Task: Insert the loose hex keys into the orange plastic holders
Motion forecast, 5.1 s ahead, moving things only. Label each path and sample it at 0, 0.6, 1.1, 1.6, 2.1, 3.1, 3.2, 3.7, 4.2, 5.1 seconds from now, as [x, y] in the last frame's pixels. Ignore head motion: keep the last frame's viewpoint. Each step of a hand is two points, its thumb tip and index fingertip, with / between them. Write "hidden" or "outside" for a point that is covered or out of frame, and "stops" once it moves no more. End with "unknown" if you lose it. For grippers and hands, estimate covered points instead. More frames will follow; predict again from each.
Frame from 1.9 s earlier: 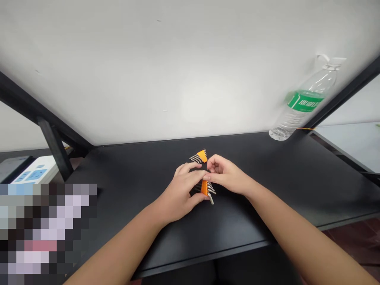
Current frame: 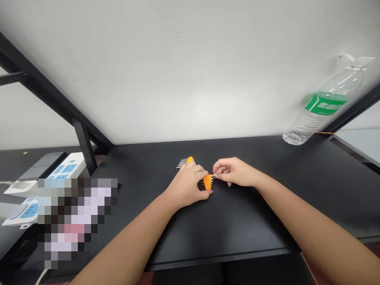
orange hex key holder: [207, 182] [206, 181] [206, 181] [201, 178] [205, 178] [202, 176] stops
largest silver hex key: [214, 175] [216, 167] [218, 165] [221, 163] stops
large silver hex key: hidden hidden [213, 177] [215, 170] [218, 167] stops
medium silver hex key: hidden hidden hidden hidden hidden hidden hidden [210, 177] [217, 172] hidden
left hand: [211, 191]/[207, 182] [210, 190]/[206, 183] [210, 192]/[206, 187] [205, 186]/[200, 183] [207, 186]/[202, 182] [204, 184]/[200, 180] stops
right hand: [216, 176]/[216, 174] [222, 165]/[219, 165] [220, 182]/[216, 179] [227, 172]/[225, 175] [228, 166]/[223, 166] [226, 170]/[224, 163] [230, 167]/[225, 166] [214, 180]/[214, 183] [227, 170]/[228, 167] [219, 180]/[221, 182]

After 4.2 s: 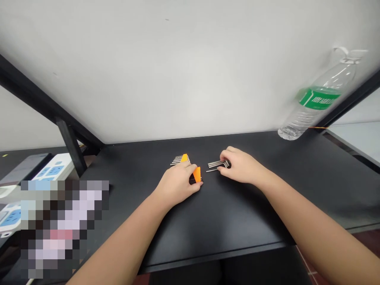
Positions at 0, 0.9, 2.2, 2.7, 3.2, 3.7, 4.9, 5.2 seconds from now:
thin silver hex key: hidden hidden [208, 178] [208, 180] [217, 171] [214, 171] hidden hidden
right hand: [222, 168]/[224, 165] [215, 179]/[217, 181] [210, 179]/[208, 185] [211, 183]/[210, 184] [222, 176]/[222, 178] [222, 171]/[217, 165] [228, 169]/[233, 172] [220, 170]/[215, 166]

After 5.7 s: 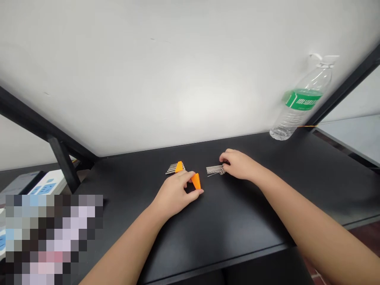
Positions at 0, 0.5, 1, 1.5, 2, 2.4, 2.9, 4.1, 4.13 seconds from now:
orange hex key holder: [196, 181] [201, 201] [165, 219] [183, 172] [190, 180] [199, 188] [193, 181] stops
largest silver hex key: [214, 166] [220, 164] [221, 163] [215, 166] [208, 172] [202, 181] [198, 172] stops
large silver hex key: [214, 168] [214, 168] [214, 168] [214, 168] [214, 168] [214, 167] [214, 167] [202, 175] [200, 175]
left hand: [201, 190]/[198, 182] [188, 199]/[218, 203] [151, 219]/[173, 210] [186, 181]/[191, 176] [195, 188]/[192, 181] [203, 197]/[200, 190] [199, 189]/[197, 180] stops
right hand: [226, 166]/[222, 166] [228, 166]/[226, 164] [228, 164]/[225, 165] [217, 161]/[218, 162] [212, 167]/[210, 172] [208, 180]/[197, 184] [226, 166]/[225, 169] [215, 172]/[211, 171] [215, 172]/[212, 172]

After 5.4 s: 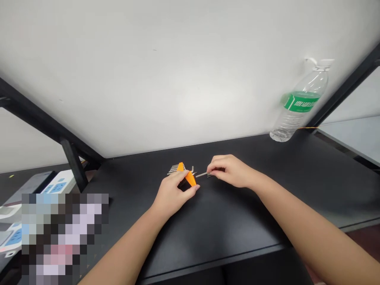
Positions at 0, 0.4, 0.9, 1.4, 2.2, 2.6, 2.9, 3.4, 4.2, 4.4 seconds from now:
medium silver hex key: hidden hidden [214, 173] [215, 171] [200, 175] [201, 178] [202, 181] stops
left hand: [196, 185]/[193, 176] [200, 191]/[197, 184] [199, 189]/[195, 180] [199, 189]/[196, 178] [196, 185]/[193, 176] [197, 187]/[194, 179] [199, 190]/[196, 181] [199, 189]/[196, 178] stops
right hand: [213, 171]/[209, 175] [209, 181]/[203, 188] [224, 168]/[224, 172] [225, 172]/[225, 172] [210, 173]/[207, 178] [210, 175]/[206, 181] [209, 178]/[206, 184] [211, 180]/[215, 171] [222, 181]/[228, 169] [221, 182]/[226, 168]

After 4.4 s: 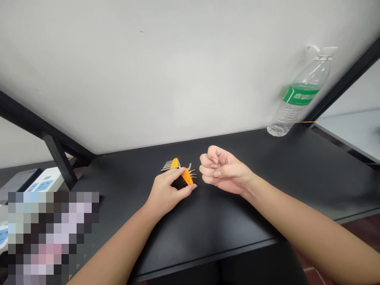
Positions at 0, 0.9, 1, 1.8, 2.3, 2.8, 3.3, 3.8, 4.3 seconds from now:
thin silver hex key: hidden [212, 168] [204, 168] [196, 175] [193, 178] [192, 176] stops
right hand: [214, 180]/[220, 165] [222, 170]/[220, 170] [215, 170]/[213, 172] [204, 173]/[200, 179] [197, 180]/[188, 182] [187, 194]/[180, 159] [190, 186]/[184, 155] [213, 158]/[212, 150] [211, 160]/[211, 152]

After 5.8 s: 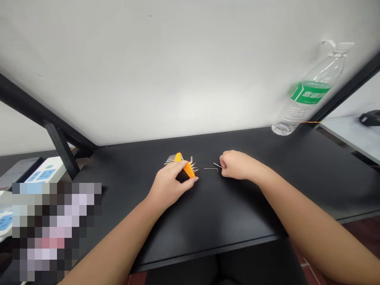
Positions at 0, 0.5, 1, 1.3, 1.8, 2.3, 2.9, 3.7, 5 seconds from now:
thin silver hex key: [217, 165] [199, 175] [199, 174] [200, 174] [198, 178] [195, 171] hidden hidden hidden
smallest silver hex key: [211, 169] hidden hidden hidden hidden hidden [207, 171] [199, 175] hidden
right hand: [227, 171]/[228, 171] [211, 173]/[209, 179] [209, 172]/[206, 177] [209, 172]/[203, 178] [200, 176]/[198, 181] [205, 167]/[203, 169] [214, 176]/[215, 178] [207, 175]/[207, 181] [194, 179]/[192, 159]

